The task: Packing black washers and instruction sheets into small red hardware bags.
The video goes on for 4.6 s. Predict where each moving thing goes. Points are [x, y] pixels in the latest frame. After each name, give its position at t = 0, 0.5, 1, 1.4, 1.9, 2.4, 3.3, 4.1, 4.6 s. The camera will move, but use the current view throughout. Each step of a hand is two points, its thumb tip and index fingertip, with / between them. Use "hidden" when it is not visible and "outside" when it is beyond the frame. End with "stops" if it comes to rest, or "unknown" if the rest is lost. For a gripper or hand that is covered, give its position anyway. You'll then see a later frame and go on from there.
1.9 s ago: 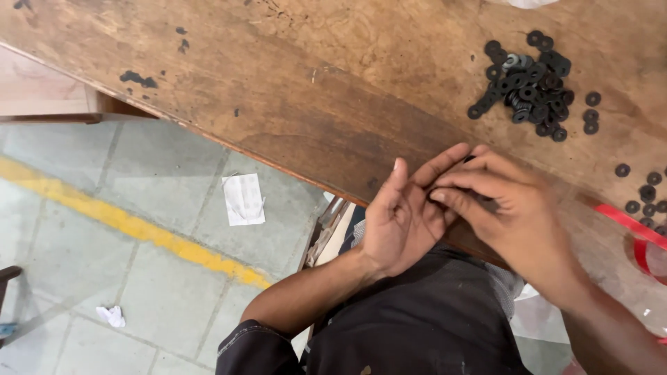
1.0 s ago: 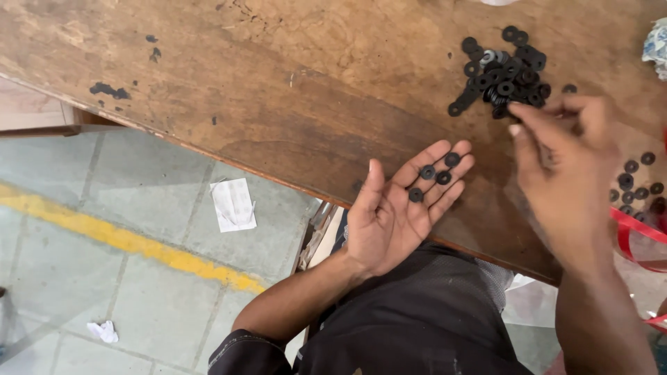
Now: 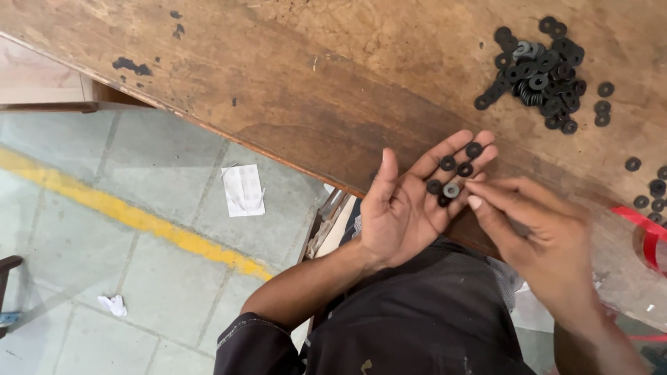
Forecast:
handful of black washers: [453, 174] [455, 173] [457, 174] [459, 178] [472, 196] [463, 195] [450, 193] [496, 233] [475, 221]
red zippered hardware bag: hidden hidden hidden hidden hidden outside outside [359, 176] [401, 202]
left hand: [385, 144]/[470, 132] [382, 145]/[470, 131] [382, 145]/[472, 133] [388, 145]/[473, 136] [409, 164]/[483, 163] [541, 209]/[553, 216] outside [395, 203]/[410, 187] [433, 215]/[453, 197]
right hand: [471, 205]/[466, 181] [475, 203]/[473, 182] [475, 205]/[472, 178] [549, 203]/[556, 174] [564, 204]/[526, 170] [552, 184]/[499, 168] [475, 169]/[438, 166] [538, 208]/[481, 202] [515, 191]/[461, 189]

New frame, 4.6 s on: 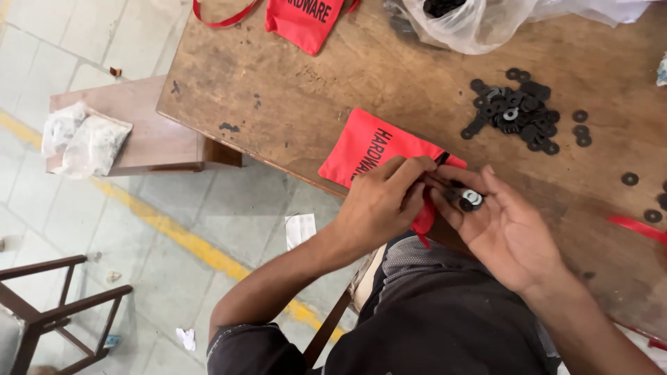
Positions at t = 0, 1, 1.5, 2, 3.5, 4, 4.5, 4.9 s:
red zippered hardware bag: [386, 164] [410, 161] [367, 155] [368, 135] [384, 109] stops
instruction sheet in clear plastic sleeve: hidden hidden hidden hidden [509, 165] [647, 277] [617, 282] [618, 315]
left hand: [422, 187]/[433, 167] [400, 172]/[395, 142] [397, 155]/[392, 146] [401, 147]/[385, 118] [501, 184]/[511, 150] unknown
right hand: [493, 167]/[451, 173] [452, 181]/[415, 162] unknown

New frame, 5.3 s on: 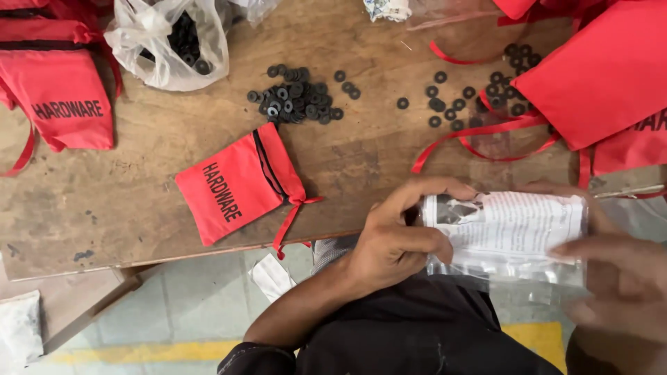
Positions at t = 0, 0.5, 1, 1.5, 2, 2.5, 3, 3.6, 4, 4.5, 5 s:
red zippered hardware bag: [239, 184] [239, 184] [239, 184] [239, 184] [239, 184] [239, 184] [275, 220] [271, 220] [273, 220] [250, 239] [246, 239]
instruction sheet in clear plastic sleeve: [504, 235] [479, 215] [448, 230] [438, 224] [442, 239] [426, 231] [392, 190] [333, 218] [339, 213] [333, 207] [318, 219]
left hand: [444, 244]/[448, 256] [449, 236]/[418, 161] [445, 251]/[415, 168] [416, 230]/[423, 181] [429, 227]/[424, 186] [377, 221]/[378, 192] [307, 205]/[283, 192] [299, 213]/[275, 196] [292, 207]/[276, 203] [305, 236]/[294, 222] [291, 232]/[277, 223]
right hand: [550, 284]/[537, 244] [484, 228]/[522, 201] [458, 228]/[461, 180] [443, 231]/[440, 177] [433, 235]/[448, 166] [422, 237]/[432, 192] [392, 205]/[395, 154] [332, 219]/[322, 191] [337, 212]/[328, 192] [326, 206]/[313, 180] [329, 237]/[315, 204]

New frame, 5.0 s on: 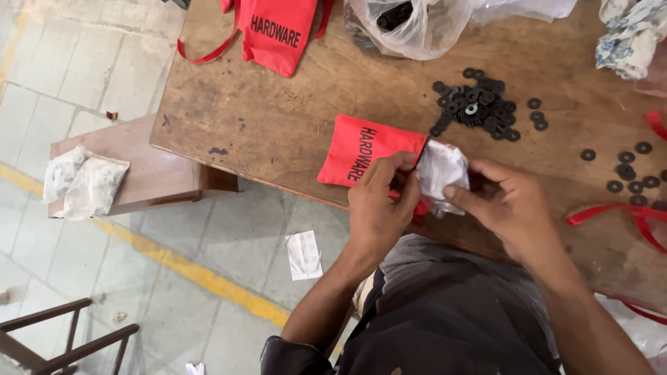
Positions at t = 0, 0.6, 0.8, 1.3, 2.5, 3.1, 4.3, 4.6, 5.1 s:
red zippered hardware bag: [375, 159] [389, 161] [394, 164] [389, 164] [374, 156] [609, 2] hidden hidden hidden
left hand: [417, 173]/[411, 159] [410, 158]/[415, 140] [417, 163]/[426, 129] [433, 177]/[432, 135] [397, 238]/[404, 225] [420, 236]/[407, 227] [384, 171]/[401, 150] [367, 163]/[401, 147] [368, 160]/[410, 146]
right hand: [445, 194]/[443, 163] [431, 193]/[435, 185] [438, 194]/[440, 181] [441, 192]/[439, 184] [461, 146]/[459, 127] outside [461, 138]/[451, 123] [444, 149]/[437, 135] [446, 137]/[445, 122]

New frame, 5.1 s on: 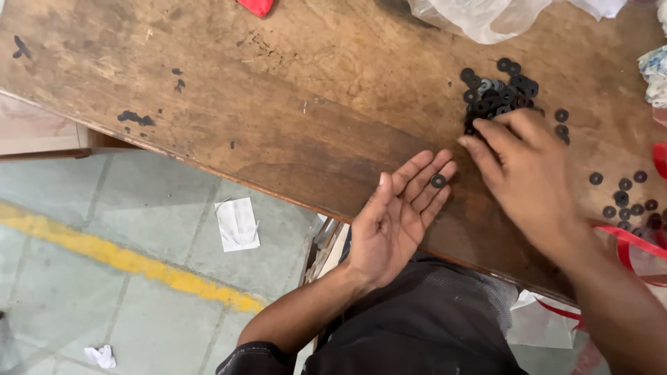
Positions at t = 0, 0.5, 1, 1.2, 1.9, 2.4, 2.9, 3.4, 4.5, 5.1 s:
left hand: [382, 172]/[432, 151] [377, 167]/[437, 149] [375, 166]/[437, 150] [375, 167]/[437, 149] [370, 163]/[442, 149] [363, 163]/[442, 149] [364, 164]/[440, 151] [360, 162]/[437, 145] [357, 163]/[435, 145] [351, 162]/[436, 140]
right hand: [474, 141]/[476, 122] [469, 182]/[453, 156] [479, 133]/[480, 124] [482, 141]/[468, 119] [446, 193]/[434, 170] [480, 129]/[470, 116] [469, 126]/[475, 107] [441, 196]/[444, 181] [486, 146]/[486, 136] [426, 225]/[422, 205]

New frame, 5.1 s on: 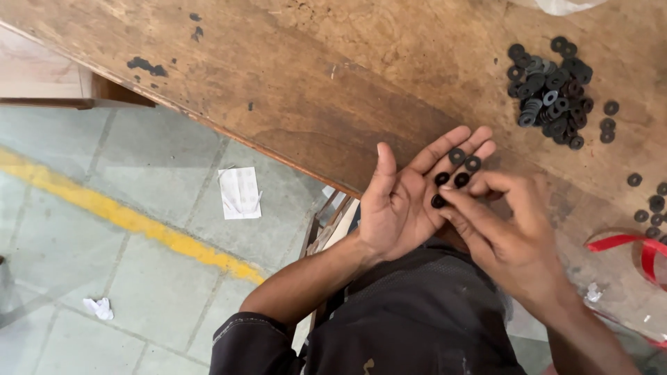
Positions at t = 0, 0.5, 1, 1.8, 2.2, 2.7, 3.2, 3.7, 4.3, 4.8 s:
handful of black washers: [454, 176] [456, 180] [457, 178] [457, 181] [460, 182] [458, 181] [462, 183] [483, 191] [505, 200] [483, 214]
left hand: [376, 141]/[467, 128] [376, 139]/[470, 130] [373, 139]/[470, 130] [375, 139]/[470, 132] [378, 140]/[472, 132] [378, 140]/[473, 133] [383, 142]/[474, 133] [509, 183]/[526, 205] [557, 143]/[546, 78] outside
right hand: [444, 216]/[444, 195] [458, 216]/[465, 194] [467, 212]/[463, 196] [481, 212]/[480, 193] [477, 221]/[445, 205] [491, 222]/[454, 185] [519, 201]/[500, 154] [528, 175]/[481, 157] [541, 170]/[503, 160] [507, 183]/[466, 176]

